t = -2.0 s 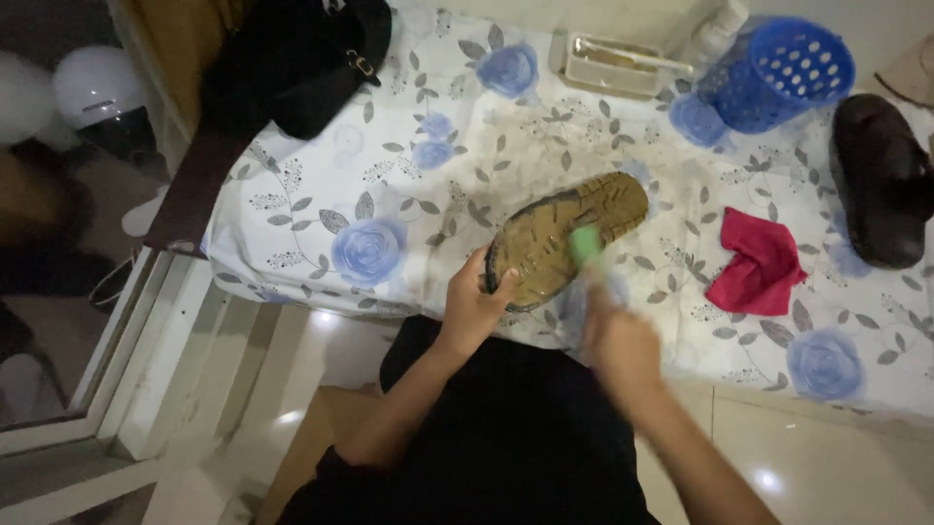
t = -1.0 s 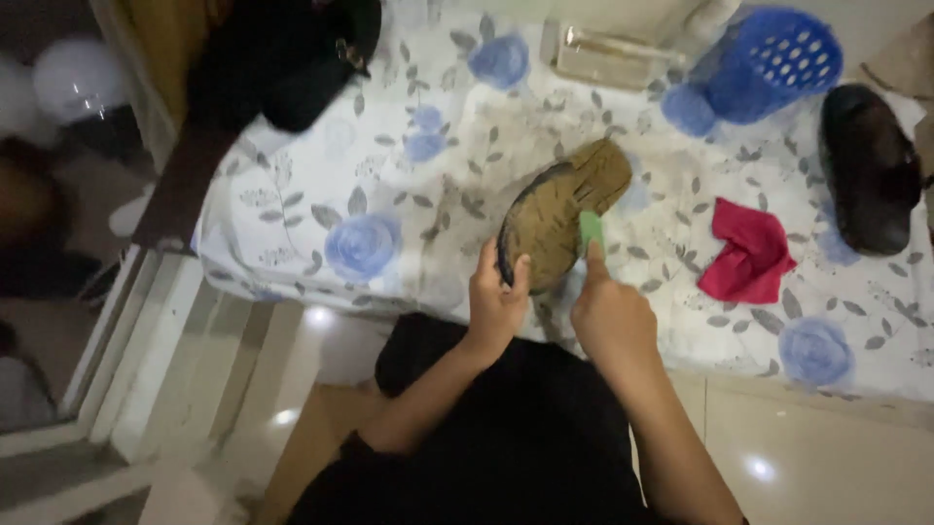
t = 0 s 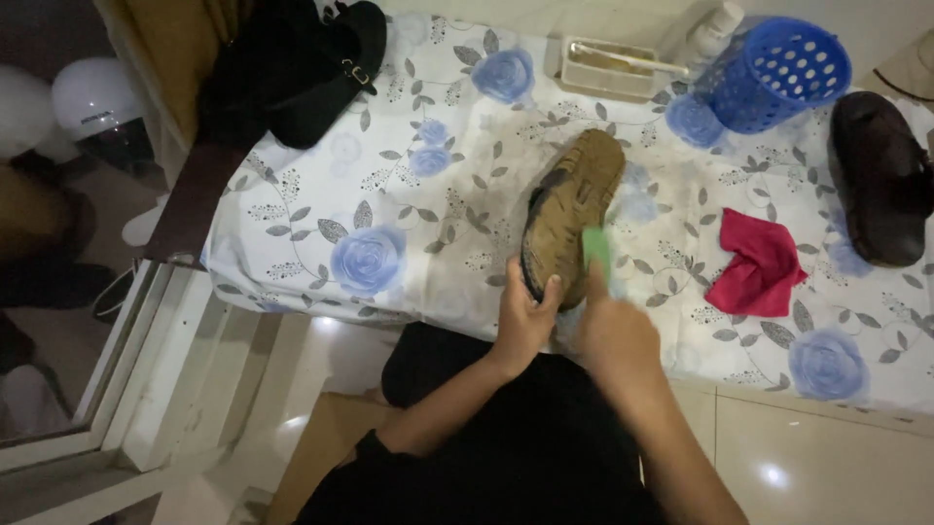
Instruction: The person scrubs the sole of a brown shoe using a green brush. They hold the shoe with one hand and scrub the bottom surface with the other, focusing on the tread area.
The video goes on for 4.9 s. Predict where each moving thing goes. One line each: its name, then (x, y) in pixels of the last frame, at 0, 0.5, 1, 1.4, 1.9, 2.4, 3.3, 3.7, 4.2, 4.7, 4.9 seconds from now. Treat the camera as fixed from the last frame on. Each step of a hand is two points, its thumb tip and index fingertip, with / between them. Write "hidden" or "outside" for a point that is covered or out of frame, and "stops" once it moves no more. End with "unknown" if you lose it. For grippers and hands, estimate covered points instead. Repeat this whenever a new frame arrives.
brown shoe with tan sole: (571, 219) (572, 223) (565, 227) (562, 224) (559, 227) (562, 229) (580, 184) (583, 178) stops
green scrub brush: (595, 251) (595, 261) (596, 222) (589, 216) (594, 187) (562, 239) (595, 64) (603, 52) (610, 51) (641, 49) (653, 36)
left hand: (553, 274)/(536, 253) (550, 284)/(532, 258) (546, 288)/(522, 257) (546, 279)/(516, 258) (537, 278)/(508, 248) (525, 275)/(512, 250) (536, 185)/(515, 177) (522, 185)/(509, 174) (505, 174)/(509, 165) (498, 175)/(495, 176) (513, 176)/(514, 173)
right hand: (588, 314)/(590, 266) (588, 317)/(586, 275) (587, 274)/(590, 226) (581, 266)/(584, 223) (587, 238)/(590, 202) (560, 308)/(557, 250) (617, 68)/(610, 68) (626, 60)/(623, 51) (634, 57)/(629, 55) (660, 70)/(652, 78) (667, 68)/(662, 76)

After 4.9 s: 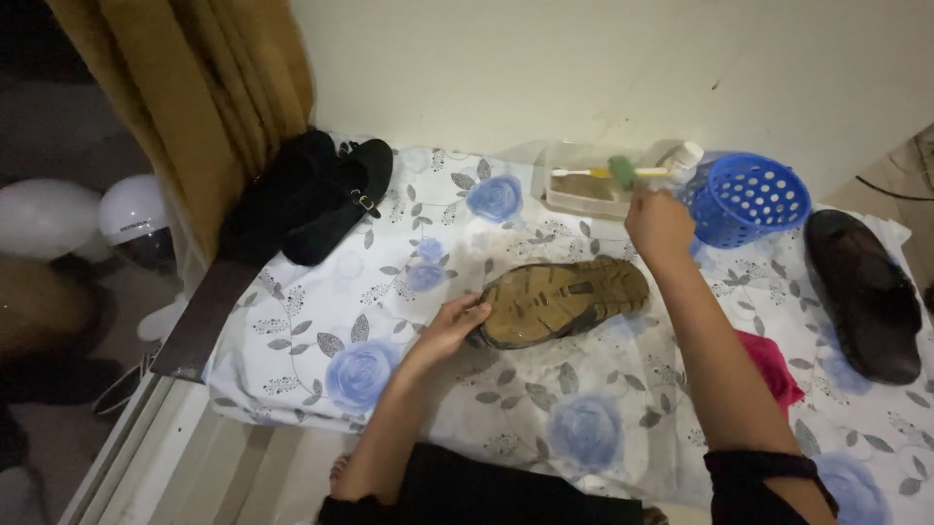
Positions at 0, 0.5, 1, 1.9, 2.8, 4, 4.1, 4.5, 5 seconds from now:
brown shoe with tan sole: (559, 302) (575, 320) (578, 329) (572, 335) (567, 340) (572, 338) (572, 340) (572, 339) (575, 331)
green scrub brush: (625, 175) (544, 348) (595, 331) (548, 379) (575, 302) (546, 325) (537, 360) (530, 405) (530, 370)
left hand: (496, 305)/(500, 296) (508, 342)/(520, 349) (510, 351)/(521, 354) (509, 358)/(517, 359) (511, 364)/(516, 353) (518, 371)/(518, 364) (515, 368)/(518, 364) (505, 368)/(512, 363) (502, 365)/(521, 366)
right hand: (639, 202)/(637, 207) (553, 383)/(555, 387) (597, 383)/(597, 355) (574, 432)/(555, 391) (590, 350)/(580, 310) (552, 389)/(547, 338) (532, 436)/(539, 374) (544, 487)/(532, 416) (547, 438)/(536, 381)

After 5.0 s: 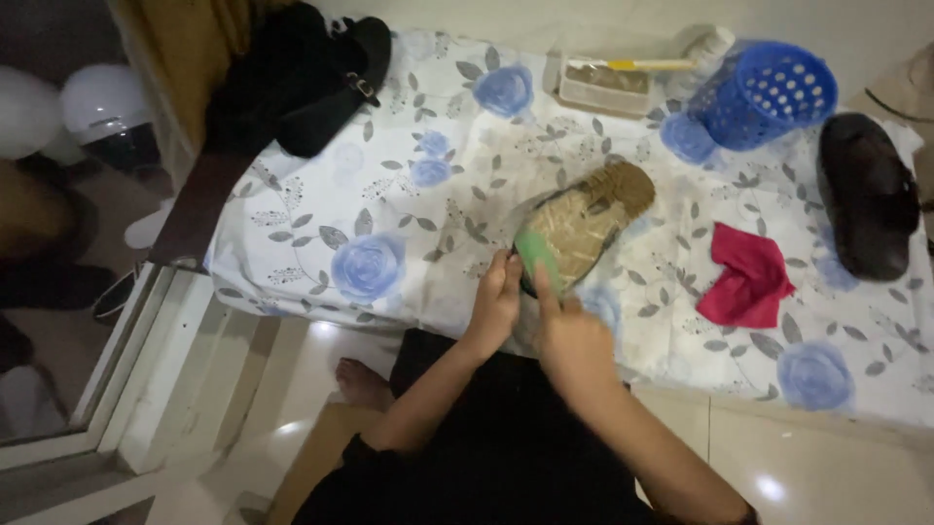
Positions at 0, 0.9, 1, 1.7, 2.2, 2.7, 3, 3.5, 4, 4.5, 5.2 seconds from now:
brown shoe with tan sole: (584, 223) (580, 233) (580, 237) (569, 245) (567, 247) (565, 248) (560, 245) stops
green scrub brush: (537, 260) (595, 220) (575, 243) (589, 214) (584, 215) (607, 190) (634, 200) (565, 253) (596, 246) (610, 235) (618, 228)
left hand: (509, 256)/(527, 260) (536, 260)/(529, 252) (532, 259)/(525, 252) (528, 275)/(514, 260) (517, 277)/(503, 257) (519, 274)/(491, 252) (507, 276)/(497, 258) (504, 271)/(495, 253) (507, 279)/(493, 255) (504, 273)/(493, 253) (503, 275)/(484, 251)
right hand: (551, 323)/(542, 270) (597, 276)/(597, 249) (575, 302)/(571, 267) (586, 268)/(576, 239) (603, 275)/(604, 271) (617, 239)/(619, 240) (642, 244)/(638, 228) (574, 316)/(566, 278) (606, 310)/(606, 307) (609, 294)/(609, 270) (620, 274)/(624, 248)

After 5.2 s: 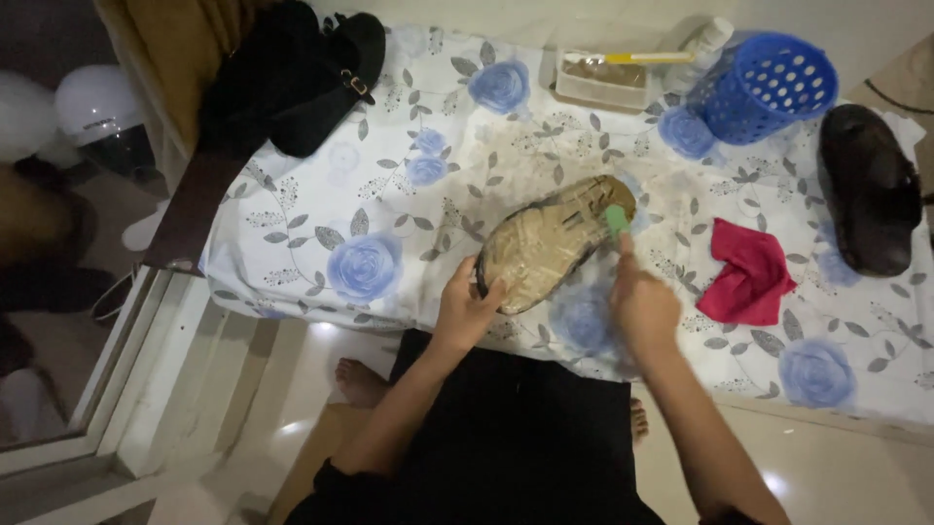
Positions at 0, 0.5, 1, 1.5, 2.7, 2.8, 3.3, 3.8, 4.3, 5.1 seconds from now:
brown shoe with tan sole: (555, 244) (555, 243) (554, 244) (551, 241) (568, 238) (577, 249) (571, 233) (582, 246) (576, 248) (572, 248)
green scrub brush: (617, 223) (546, 264) (531, 242) (538, 221) (516, 301) (518, 281) (529, 252) (529, 307) (617, 227) (618, 204)
left hand: (502, 274)/(483, 249) (504, 278)/(485, 248) (504, 284)/(491, 255) (498, 279)/(485, 255) (484, 257)/(496, 254) (498, 265)/(513, 264) (496, 260)/(513, 282) (503, 275)/(515, 291) (496, 259)/(501, 287) (522, 266)/(498, 250)
right hand: (620, 270)/(624, 243) (549, 318)/(545, 295) (552, 309)/(557, 303) (548, 286)/(543, 241) (532, 376)/(522, 317) (525, 353)/(521, 297) (524, 319)/(527, 258) (544, 377)/(532, 312) (620, 284)/(620, 249) (610, 259)/(613, 224)

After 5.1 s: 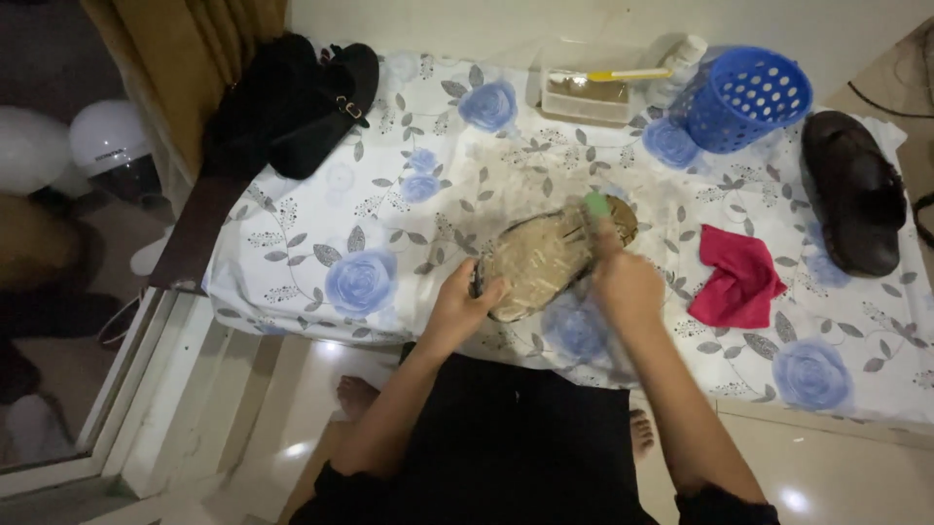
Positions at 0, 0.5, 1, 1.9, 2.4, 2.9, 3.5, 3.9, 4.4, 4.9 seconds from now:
brown shoe with tan sole: (556, 255) (558, 261) (555, 260) (555, 258) (552, 261) (547, 261) (551, 260) (547, 260) (551, 245) (542, 242)
green scrub brush: (598, 211) (491, 268) (587, 254) (565, 261) (544, 271) (622, 212) (569, 236) (623, 234) (626, 243) (580, 220)
left hand: (508, 275)/(486, 260) (506, 273)/(501, 275) (485, 271)/(489, 292) (481, 268)/(488, 277) (475, 268)/(482, 274) (477, 267)/(482, 274) (475, 270)/(481, 275) (474, 263)/(473, 264) (545, 293)/(517, 222) (552, 278)/(535, 217)
right hand: (593, 265)/(596, 231) (519, 324)/(504, 301) (598, 310)/(596, 292) (570, 317)/(564, 293) (563, 329)/(558, 320) (618, 263)/(623, 229) (573, 295)/(584, 293) (619, 275)/(626, 270) (624, 290)/(624, 266) (583, 266)/(578, 227)

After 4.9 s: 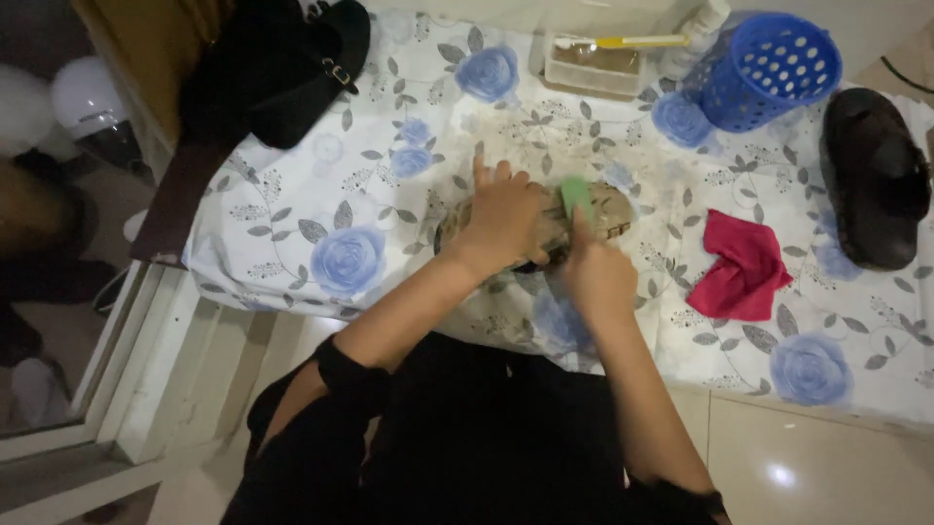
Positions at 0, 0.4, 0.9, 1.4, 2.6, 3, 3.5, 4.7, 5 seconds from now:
green scrub brush: (576, 201) (567, 204) (564, 241) (568, 183) (582, 193) (568, 187) (541, 246) (573, 241) (579, 189)
left hand: (545, 263)/(530, 198) (536, 255)/(521, 194) (533, 262)/(521, 193) (538, 253)/(524, 190) (534, 267)/(522, 192) (538, 265)/(523, 191) (524, 263)/(521, 193) (531, 266)/(519, 190) (524, 260)/(520, 189)
right hand: (578, 251)/(574, 209) (570, 261)/(569, 213) (563, 300)/(562, 253) (566, 227)/(567, 199) (575, 248)/(579, 192) (561, 244)/(564, 195) (535, 314)/(544, 258) (572, 296)/(564, 252) (577, 243)/(573, 190)

